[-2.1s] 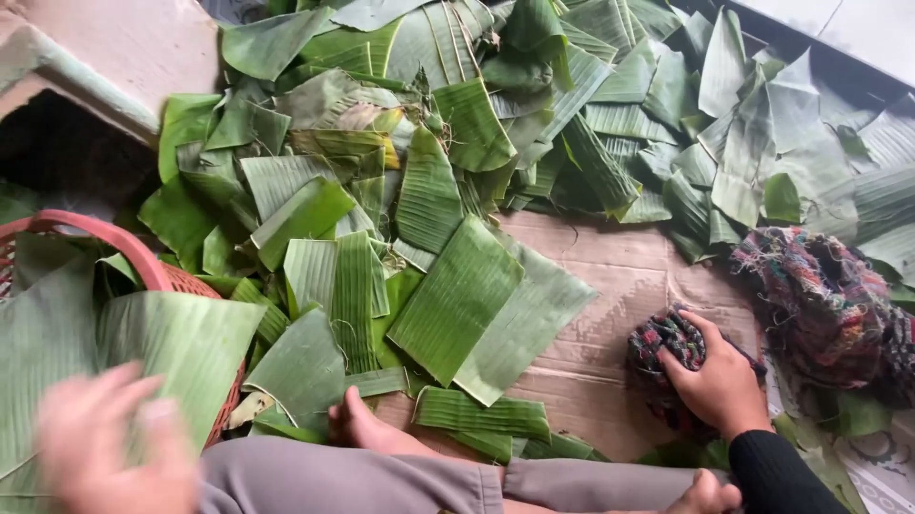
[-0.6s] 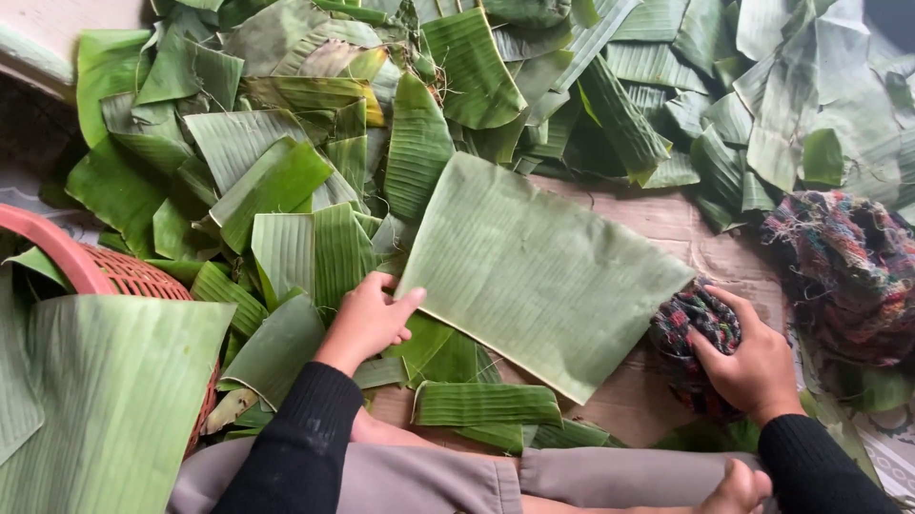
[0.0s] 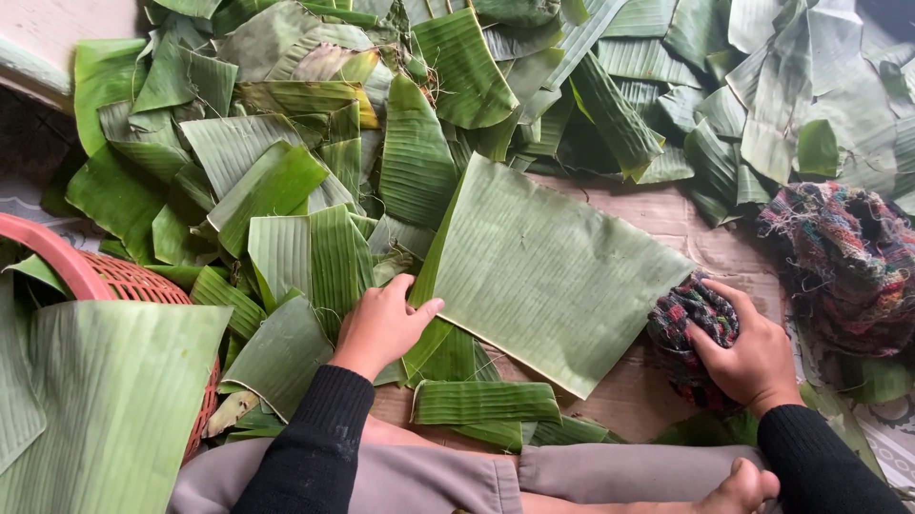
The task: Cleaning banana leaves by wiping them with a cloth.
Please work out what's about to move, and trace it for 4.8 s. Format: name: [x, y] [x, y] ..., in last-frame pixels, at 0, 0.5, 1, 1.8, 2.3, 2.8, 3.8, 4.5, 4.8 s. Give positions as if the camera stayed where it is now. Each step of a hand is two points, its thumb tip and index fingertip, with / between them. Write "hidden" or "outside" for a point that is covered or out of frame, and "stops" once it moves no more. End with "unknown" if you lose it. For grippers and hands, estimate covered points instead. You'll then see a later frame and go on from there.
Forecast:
left hand: [433, 303]/[409, 287] [413, 301]/[413, 310] [411, 292]/[408, 294] [404, 290]/[404, 309] [395, 266]/[402, 291] [425, 299]/[412, 307] [425, 315]/[410, 323] [427, 316]/[406, 319] [412, 305]/[409, 314]

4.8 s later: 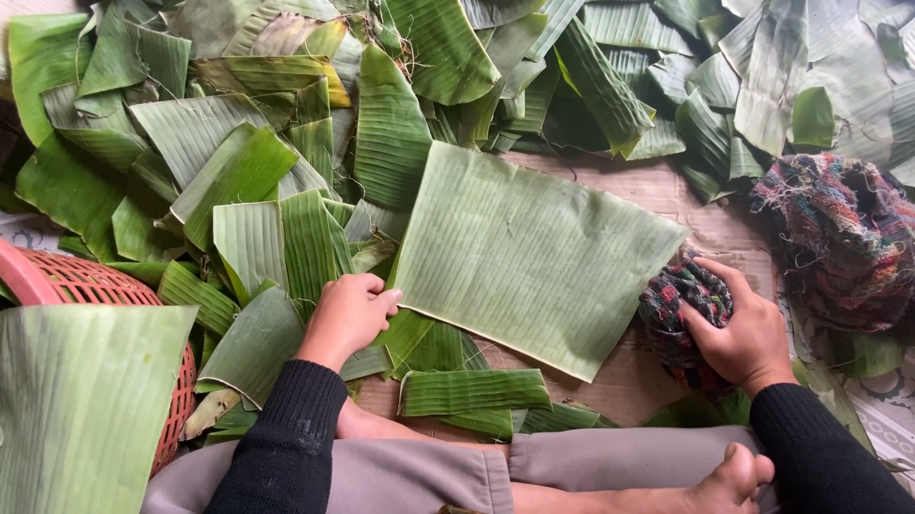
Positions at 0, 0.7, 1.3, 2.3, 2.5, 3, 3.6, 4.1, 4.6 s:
left hand: [393, 297]/[390, 306] [407, 308]/[396, 317] [390, 288]/[390, 311] [384, 266]/[390, 313] [396, 284]/[396, 310] [409, 292]/[391, 312] [390, 263]/[391, 288] [386, 275]/[386, 292] [385, 279]/[382, 291]

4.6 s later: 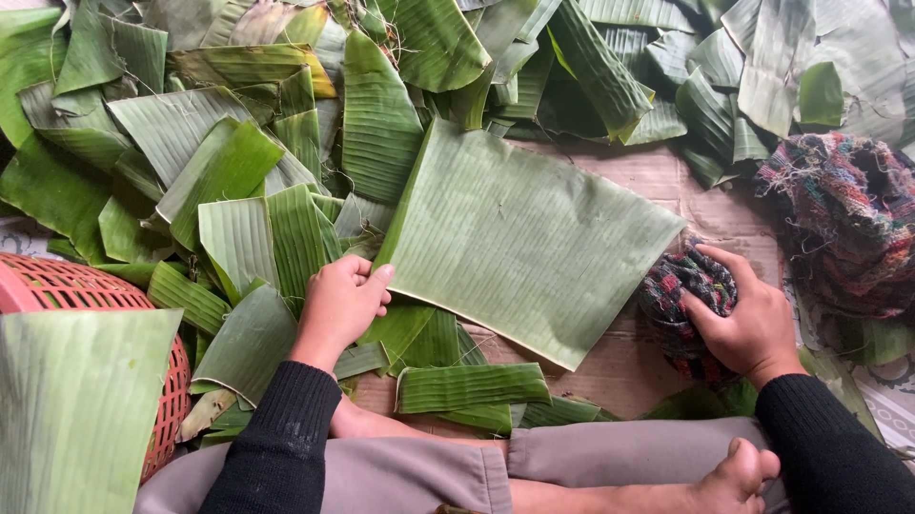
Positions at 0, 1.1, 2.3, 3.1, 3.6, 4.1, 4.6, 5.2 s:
left hand: [385, 273]/[384, 285] [413, 310]/[388, 328] [387, 293]/[384, 298] [403, 294]/[385, 301] [377, 275]/[379, 285] [369, 281]/[376, 289] [373, 285]/[376, 289] [371, 272]/[379, 291]

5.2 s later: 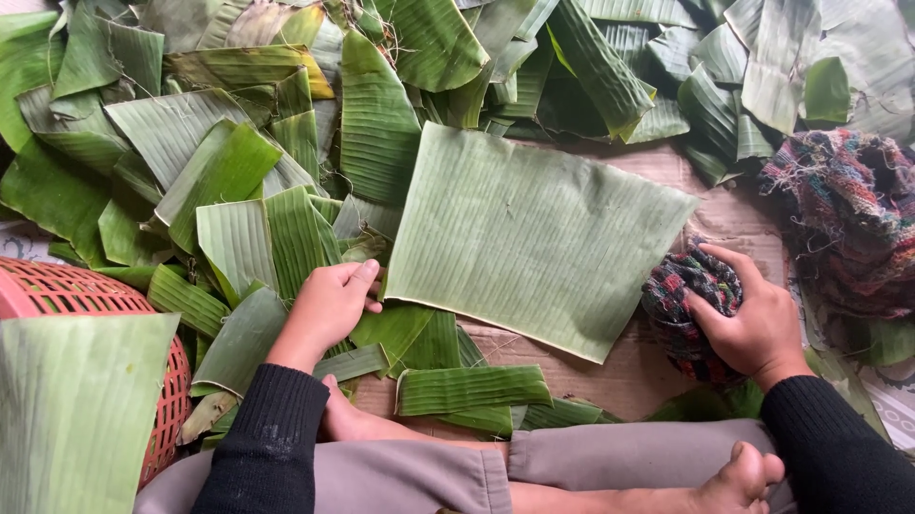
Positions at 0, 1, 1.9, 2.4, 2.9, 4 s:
large rectangular banana leaf piece: [533, 238] [539, 240] [546, 243] [544, 242] [544, 242] [552, 243]
left hand: [374, 270]/[381, 290] [392, 278]/[393, 294] [406, 292]/[391, 303] [391, 284]/[393, 292] [401, 284]/[392, 292] [413, 292]/[398, 305]

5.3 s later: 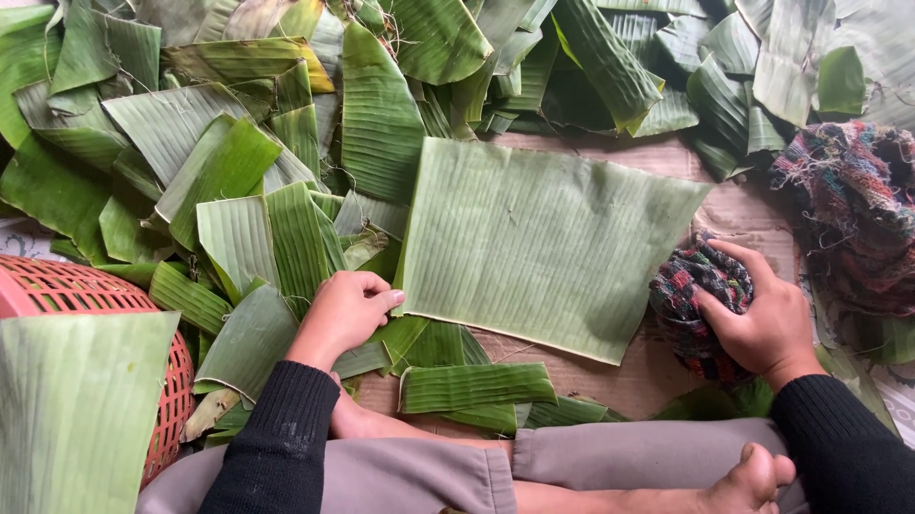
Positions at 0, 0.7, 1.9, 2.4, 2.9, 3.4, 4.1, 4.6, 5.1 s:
small dark multicolored cloth wad: [701, 286] [699, 285] [472, 324] [643, 290] [718, 287] [551, 221] [688, 313] [709, 329] [707, 327]
large rectangular banana leaf piece: [545, 247] [543, 249] [552, 271] [536, 277] [521, 263] [544, 295] [559, 313] hidden hidden
left hand: [396, 300]/[388, 310] [394, 312]/[384, 316] [414, 332]/[396, 349] [418, 325]/[393, 340] [420, 351]/[450, 320] [440, 377]/[423, 353] [457, 381]/[457, 366] unknown
right hand: [703, 297]/[718, 243] [700, 299]/[717, 245] [474, 334]/[462, 272] [647, 350]/[617, 290] [694, 319]/[769, 251] [540, 261]/[526, 218] [684, 342]/[694, 283] [706, 347]/[745, 295] [703, 342]/[745, 295]

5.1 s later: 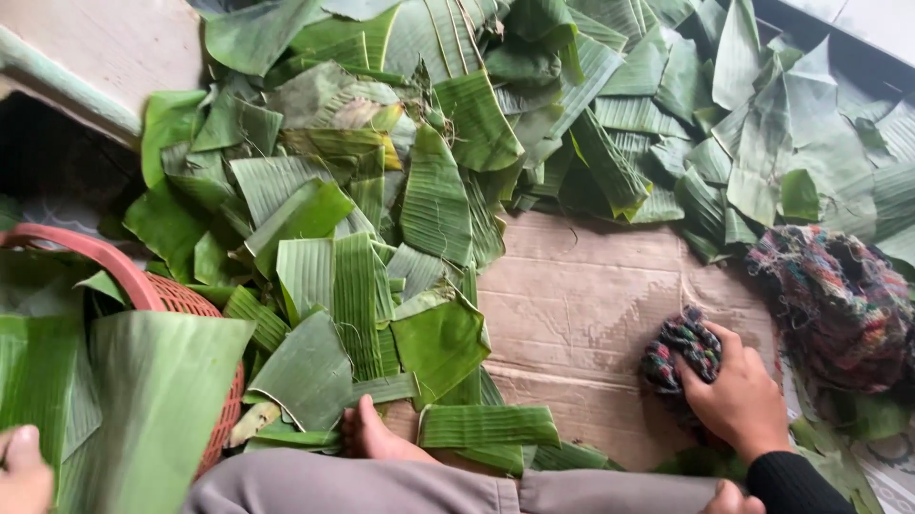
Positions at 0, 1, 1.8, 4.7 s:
tapered glossy green banana leaf piece: [435, 197] [415, 227] [625, 286] [495, 335]
right hand: [677, 366]/[710, 328] [672, 356]/[707, 325] [680, 363]/[709, 332] [684, 347]/[713, 313]

